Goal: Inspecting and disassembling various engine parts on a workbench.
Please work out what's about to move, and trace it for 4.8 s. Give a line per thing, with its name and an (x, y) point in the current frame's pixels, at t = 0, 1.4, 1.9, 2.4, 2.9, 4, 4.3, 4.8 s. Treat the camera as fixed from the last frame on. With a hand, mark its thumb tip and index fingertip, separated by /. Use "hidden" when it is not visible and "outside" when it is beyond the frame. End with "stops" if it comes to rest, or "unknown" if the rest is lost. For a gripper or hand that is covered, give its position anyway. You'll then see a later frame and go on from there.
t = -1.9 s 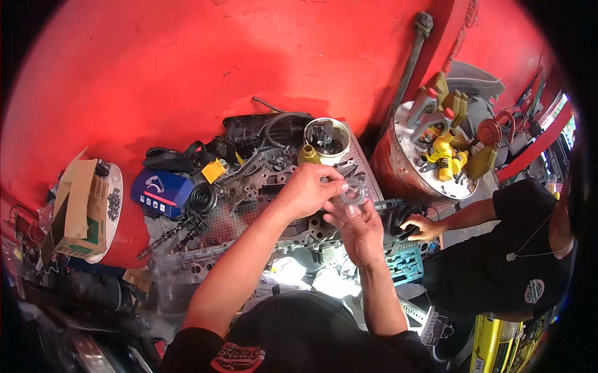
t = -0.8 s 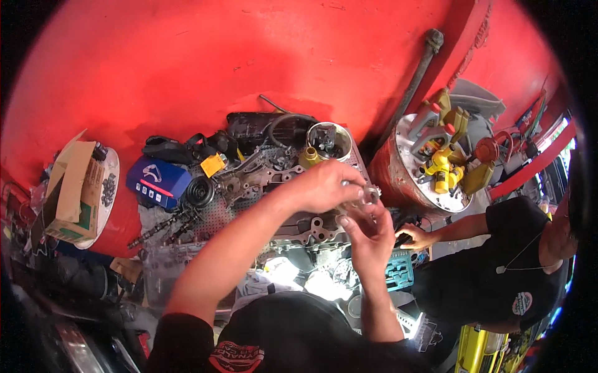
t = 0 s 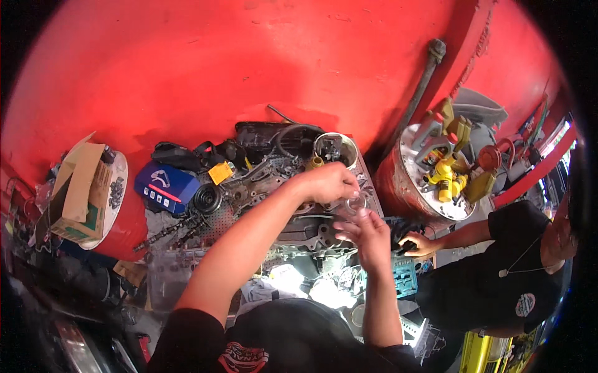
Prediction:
small silver sprocket gear: (355, 200) (373, 193) (374, 200) (367, 197) (364, 198) (364, 203) (387, 211) (379, 214)
dark metal sleeve ring: hidden hidden hidden hidden (340, 211) (339, 198) (339, 194) (353, 191)
left hand: (357, 190)/(356, 187) (368, 196)/(370, 192) (364, 215)/(375, 202) (354, 208)/(360, 187) (354, 193)/(360, 202) (348, 196)/(349, 200) (343, 195)/(349, 183) (360, 204)/(359, 179)
right hand: (361, 208)/(350, 211) (382, 206)/(377, 200) (381, 208)/(373, 198) (377, 204)/(374, 198) (379, 200)/(372, 196) (371, 206)/(367, 202) (394, 212)/(391, 209) (386, 216)/(383, 213)

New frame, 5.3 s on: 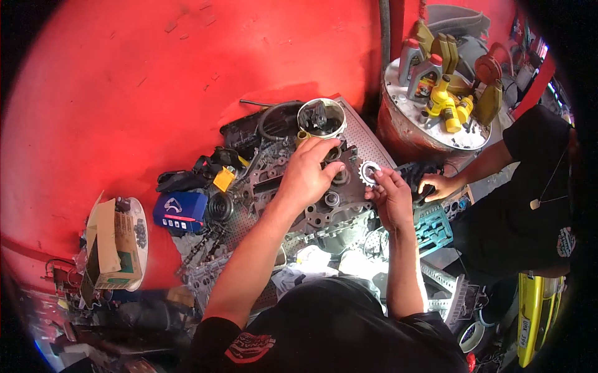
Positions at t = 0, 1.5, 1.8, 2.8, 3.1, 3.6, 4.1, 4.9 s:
small silver sprocket gear: (370, 173) (333, 162) (322, 169) (322, 176) (337, 180) (347, 188) (343, 188) (343, 194)
left hand: (339, 167)/(336, 141) (333, 171)/(330, 164) (336, 171)/(335, 166) (336, 181)/(334, 166) (342, 187)/(344, 169) (319, 216)/(319, 197) (287, 265)/(284, 253) (312, 236)/(311, 223)
right hand: (378, 171)/(375, 168) (357, 152)/(353, 149) (351, 164)/(352, 158) (350, 169)/(344, 157) (355, 173)/(349, 159) (374, 191)/(354, 165) (377, 190)/(355, 171) (385, 183)/(361, 182)

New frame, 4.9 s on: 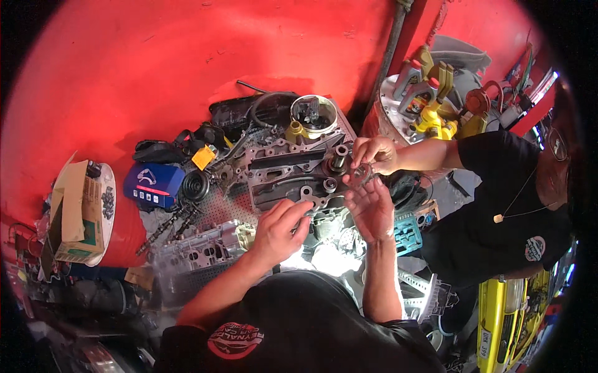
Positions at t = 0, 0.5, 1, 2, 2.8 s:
small silver sprocket gear: (362, 173) (363, 167) (346, 156) stops
left hand: (304, 219)/(308, 205) (289, 246)/(291, 233) (282, 255)/(284, 243) (274, 278)/(273, 274) (280, 273)/(275, 266)
right hand: (380, 178)/(357, 173) (369, 179)/(364, 168) (363, 197)/(381, 185) (344, 225)/(349, 215) (358, 170)/(357, 165)

